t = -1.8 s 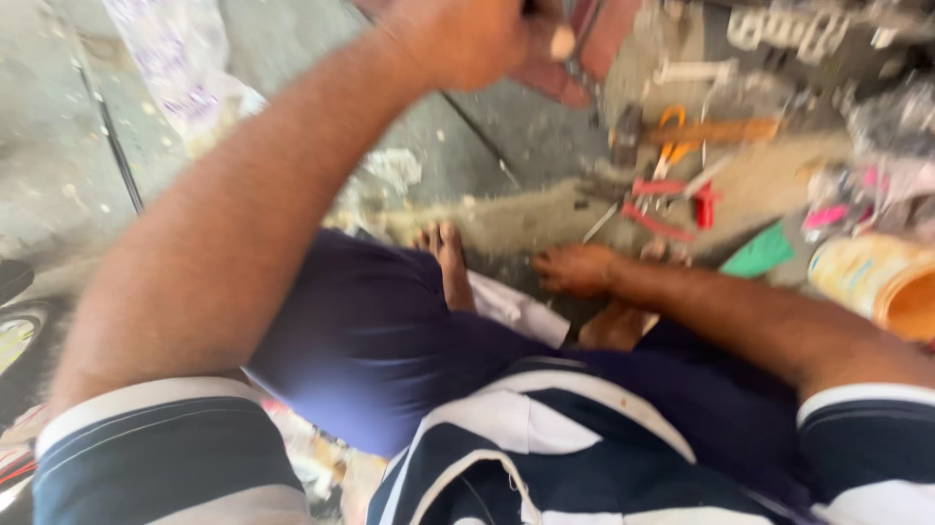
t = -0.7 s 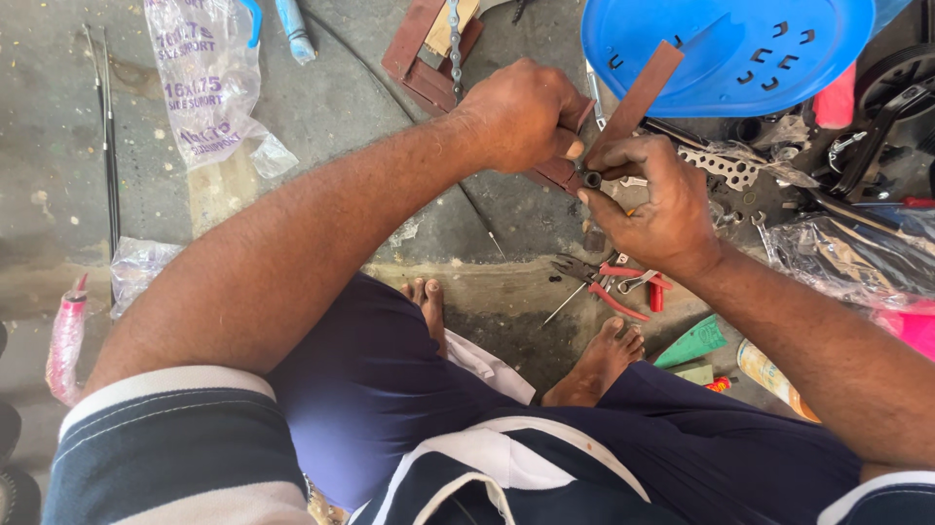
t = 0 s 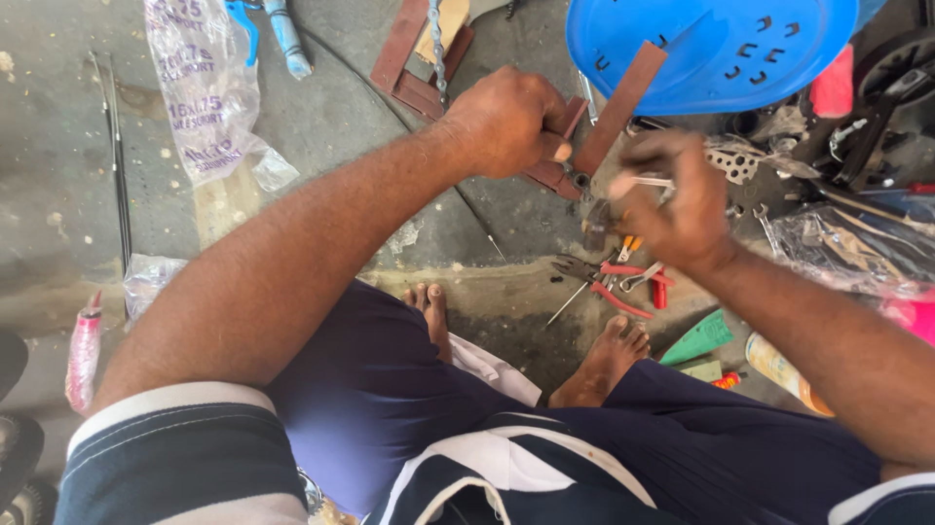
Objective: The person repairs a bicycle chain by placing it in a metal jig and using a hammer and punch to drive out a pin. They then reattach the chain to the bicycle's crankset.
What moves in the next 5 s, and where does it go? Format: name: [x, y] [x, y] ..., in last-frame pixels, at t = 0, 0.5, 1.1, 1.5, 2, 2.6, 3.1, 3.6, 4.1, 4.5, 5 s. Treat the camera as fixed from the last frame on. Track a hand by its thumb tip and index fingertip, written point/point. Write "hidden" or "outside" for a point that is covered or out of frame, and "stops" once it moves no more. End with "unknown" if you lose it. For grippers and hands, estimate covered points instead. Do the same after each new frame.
wooden-handled hammer: [617, 227] [631, 257] [664, 213] [681, 201] [615, 219] [702, 197] [639, 196] [627, 267] [615, 271] stops
bicycle chain: [440, 66] [439, 61] [445, 64] [447, 64] [450, 82] [460, 83] [460, 80] [468, 83] [462, 67] outside [464, 29]
left hand: [559, 156]/[546, 141] [558, 155]/[548, 140] [555, 148]/[558, 131] [558, 147]/[556, 133] [559, 147]/[557, 123] [562, 151]/[564, 140] [563, 155]/[567, 139] [571, 149]/[567, 140] [584, 158]/[567, 146] [596, 129]/[570, 121] [581, 144]/[561, 137]
right hand: [613, 187]/[634, 156] [610, 268]/[622, 238] [637, 227]/[664, 205] [662, 222]/[685, 189] [630, 238]/[644, 194] [671, 208]/[684, 173] [648, 198]/[659, 155] [620, 277]/[613, 260] [509, 246]/[498, 231] [519, 235]/[522, 230] [608, 212]/[607, 189]

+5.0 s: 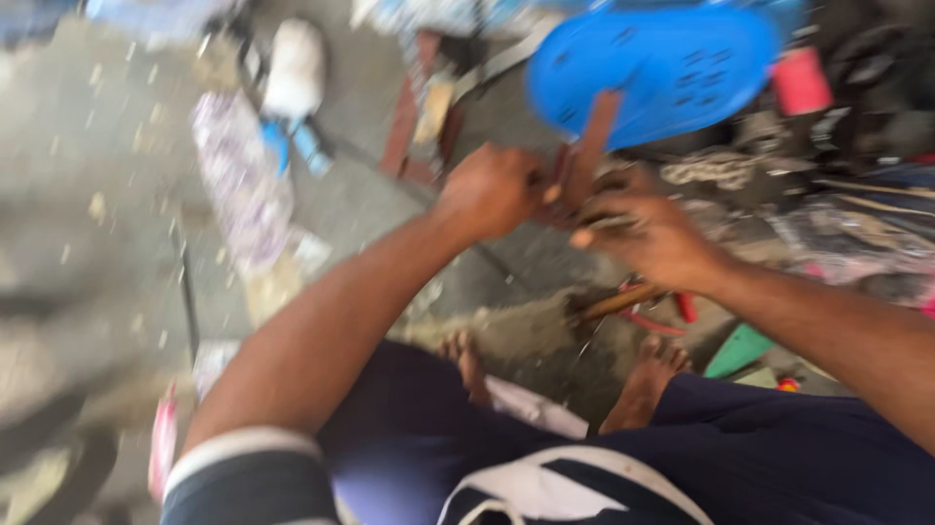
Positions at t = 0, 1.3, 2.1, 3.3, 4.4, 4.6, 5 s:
wooden-handled hammer: [614, 303] [614, 303] [614, 303] [643, 207] [629, 210] [605, 203] [620, 192]
bicycle chain: [431, 124] [436, 138] [437, 139] [441, 152] stops
small black nut: hidden [575, 217] [523, 362] stops
right hand: [580, 248]/[579, 228] [574, 234]/[580, 197] [643, 293]/[637, 260] [645, 222]/[651, 191] [647, 218]/[638, 207] [645, 214]/[626, 202] [655, 220]/[632, 181]

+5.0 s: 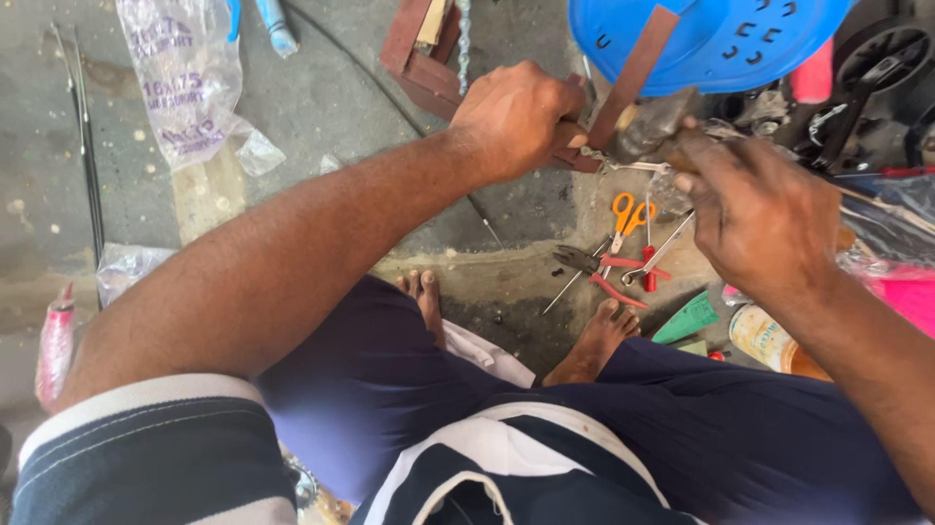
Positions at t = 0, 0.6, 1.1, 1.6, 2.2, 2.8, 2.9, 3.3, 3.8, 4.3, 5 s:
wooden-handled hammer: [679, 149] [674, 153] [611, 229] [628, 226] [672, 217] [672, 217] [672, 217] [672, 217] hidden hidden hidden
bicycle chain: [463, 58] [458, 57] [465, 34] [487, 20] [482, 15] [477, 88] [476, 96] [469, 15] [468, 20] [479, 24] [460, 39]
small black nut: [498, 316] [498, 316] [498, 316] [498, 316] [498, 316] [498, 316] [506, 307] [545, 258] [636, 146] hidden hidden
left hand: [582, 138]/[571, 114] [572, 127]/[569, 120] [578, 143]/[564, 130] [618, 125]/[599, 122] [609, 174]/[621, 132] unknown
right hand: [700, 187]/[692, 138] [685, 175]/[680, 131] [609, 250]/[600, 218] [581, 212]/[590, 191] [624, 167]/[622, 149] [539, 313]/[538, 304] [511, 330]/[495, 326] [550, 274]/[530, 261] [614, 173]/[625, 140] [629, 166]/[640, 147] [623, 177]/[632, 160]

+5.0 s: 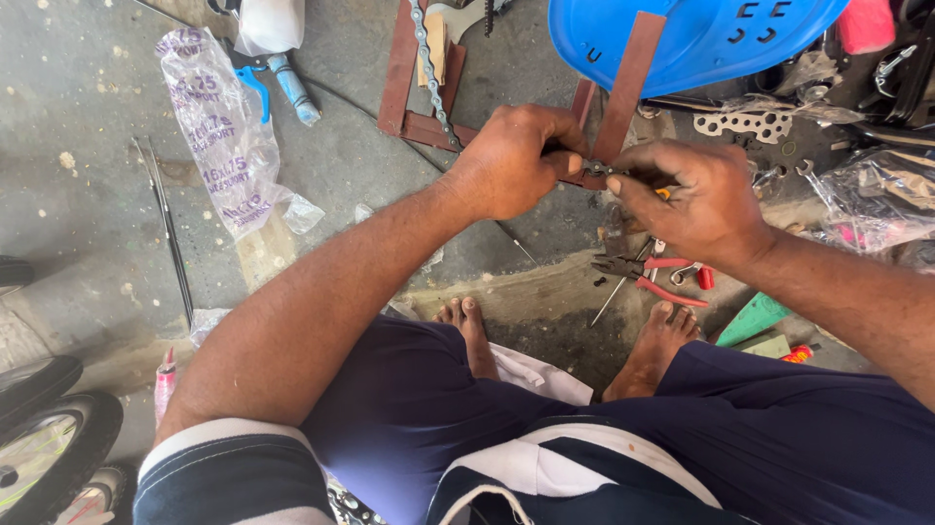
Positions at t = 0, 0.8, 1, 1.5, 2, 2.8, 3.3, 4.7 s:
wooden-handled hammer: hidden [645, 244] [644, 242] [658, 175] [662, 169] [700, 145] [636, 247] [654, 257]
bicycle chain: [435, 95] [435, 107] [437, 114] [440, 115] [440, 115] [433, 98] [446, 80] [437, 84]
left hand: [579, 162]/[576, 157] [563, 158]/[583, 146] [562, 162]/[581, 151] [561, 161]/[575, 148] [562, 162]/[575, 151] [558, 162]/[578, 152] [573, 172]/[573, 164] [582, 153]/[577, 129]
right hand: [618, 189]/[625, 170] [648, 262]/[656, 241] [656, 268]/[625, 237] [669, 215]/[658, 170] [671, 205]/[652, 165] [701, 197]/[705, 122] [640, 252]/[631, 229] [715, 158]/[693, 124]

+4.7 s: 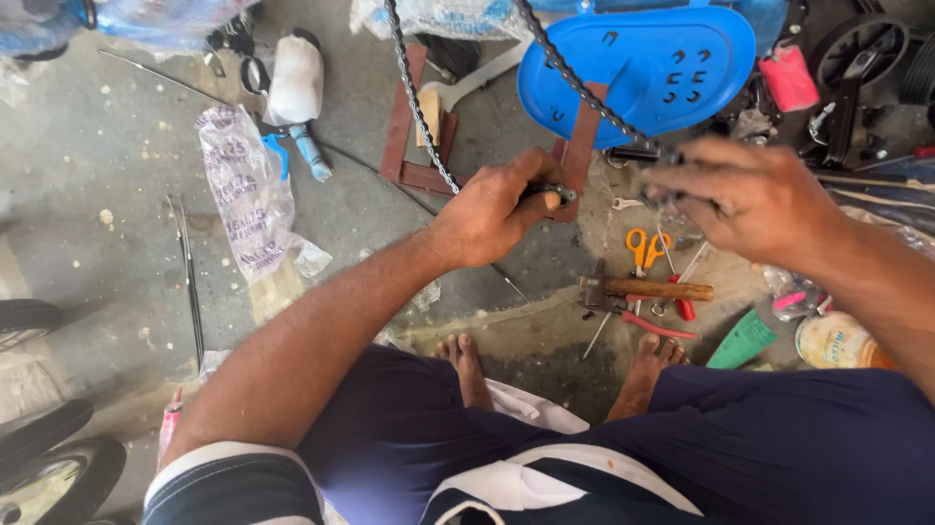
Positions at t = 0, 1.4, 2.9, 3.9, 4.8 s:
bicycle chain: [431, 149] [428, 148] [416, 173] [436, 168] [353, 109]
left hand: [556, 201]/[551, 181] [552, 188]/[563, 160] [574, 204]/[579, 175] [555, 247]/[561, 204] [495, 166]/[483, 152]
right hand: [673, 201]/[650, 173] [608, 188]/[610, 159] [586, 201]/[593, 171] [586, 214]/[586, 188] [850, 73]/[855, 36]

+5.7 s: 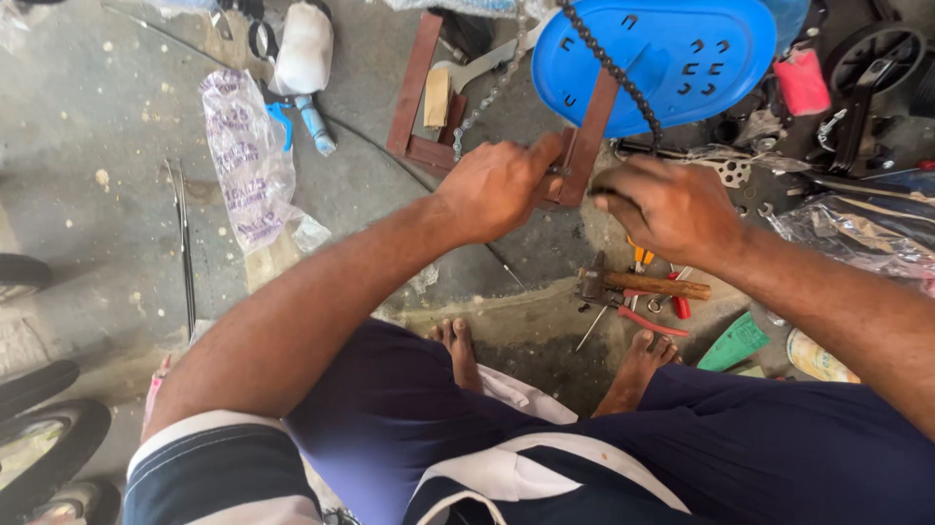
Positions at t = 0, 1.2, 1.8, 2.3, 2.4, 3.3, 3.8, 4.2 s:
wooden-handled hammer: [634, 283] [634, 283] [634, 283] [634, 283] [634, 283] [634, 283] [634, 283] [629, 302]
bicycle chain: [465, 128] [486, 137] [478, 142] [479, 143] [468, 140] [469, 143] [467, 151] [467, 151]
left hand: [552, 185]/[550, 160] [575, 199]/[568, 188] [573, 197]/[569, 184] [578, 201]/[578, 189] [569, 190]/[572, 181] [575, 194]/[574, 190] [563, 198]/[565, 190] [557, 197]/[566, 187]
right hand: [601, 205]/[603, 188] [588, 204]/[598, 193] [585, 204]/[593, 193] [592, 205]/[599, 190] [594, 206]/[598, 193] [591, 212]/[595, 199] [680, 221]/[687, 208] [626, 311]/[629, 291]

